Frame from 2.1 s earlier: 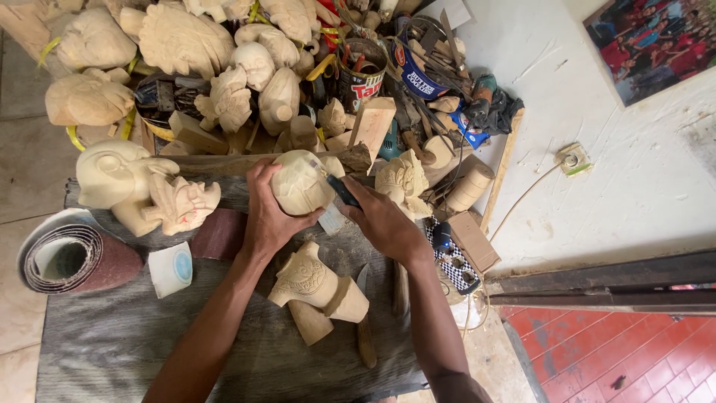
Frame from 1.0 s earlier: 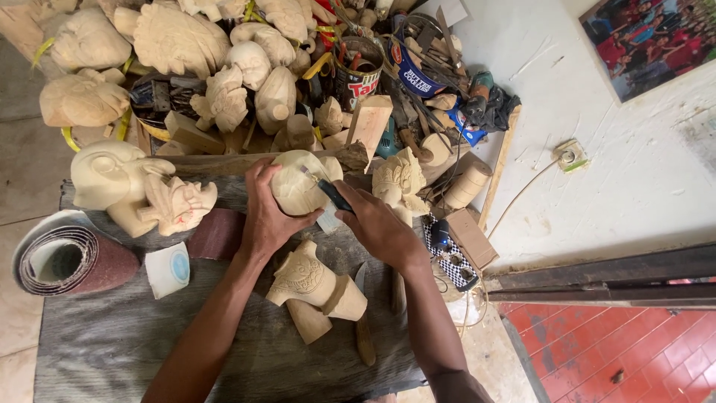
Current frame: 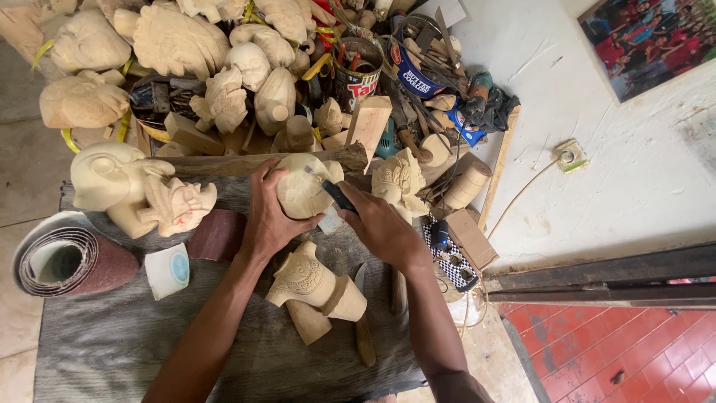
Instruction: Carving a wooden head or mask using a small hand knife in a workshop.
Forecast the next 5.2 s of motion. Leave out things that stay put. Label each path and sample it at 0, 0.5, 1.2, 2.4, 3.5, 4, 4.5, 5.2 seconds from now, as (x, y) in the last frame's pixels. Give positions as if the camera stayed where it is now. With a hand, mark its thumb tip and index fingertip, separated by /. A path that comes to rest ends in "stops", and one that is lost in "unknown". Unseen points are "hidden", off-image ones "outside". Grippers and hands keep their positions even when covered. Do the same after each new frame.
small black-handled carving tool: (333, 193) (333, 192) (335, 195) (329, 202) (324, 196) (326, 194) (323, 197) (318, 194)
left hand: (322, 215)/(286, 170) (321, 214)/(287, 170) (323, 215)/(288, 170) (320, 210)/(279, 165) (317, 206)/(268, 159) stops
right hand: (339, 212)/(333, 182) (341, 211)/(335, 182) (344, 214)/(336, 184) (337, 219)/(324, 186) (328, 219)/(321, 187) (330, 212)/(323, 180) (329, 217)/(314, 181) (324, 216)/(314, 176)

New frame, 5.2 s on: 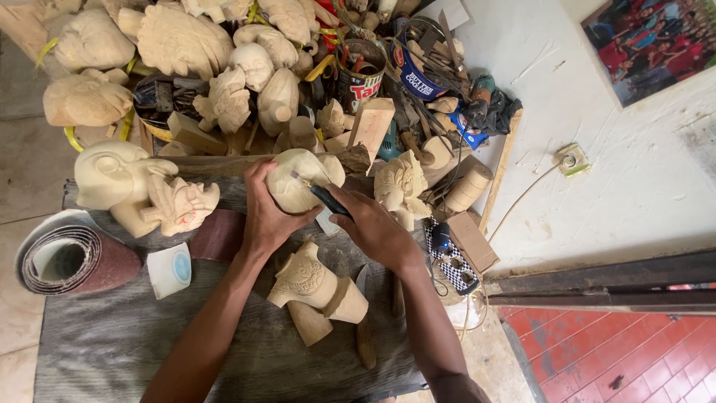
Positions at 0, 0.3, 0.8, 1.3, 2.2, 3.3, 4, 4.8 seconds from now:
rounded pale wooden head carving: (300, 180) (302, 181) (305, 185) (308, 185) stops
small black-handled carving tool: (321, 195) (324, 200) (333, 196) (336, 194) (336, 199) (335, 201) (334, 201) (343, 189)
left hand: (321, 208)/(274, 162) (321, 209)/(278, 164) (323, 214)/(286, 168) (324, 215)/(291, 170) (325, 216)/(291, 170) (327, 218)/(297, 173) stops
right hand: (326, 216)/(316, 177) (332, 223)/(319, 186) (341, 217)/(332, 183) (341, 214)/(336, 183) (344, 217)/(332, 183) (344, 221)/(331, 187) (342, 224)/(328, 190) (348, 211)/(341, 180)

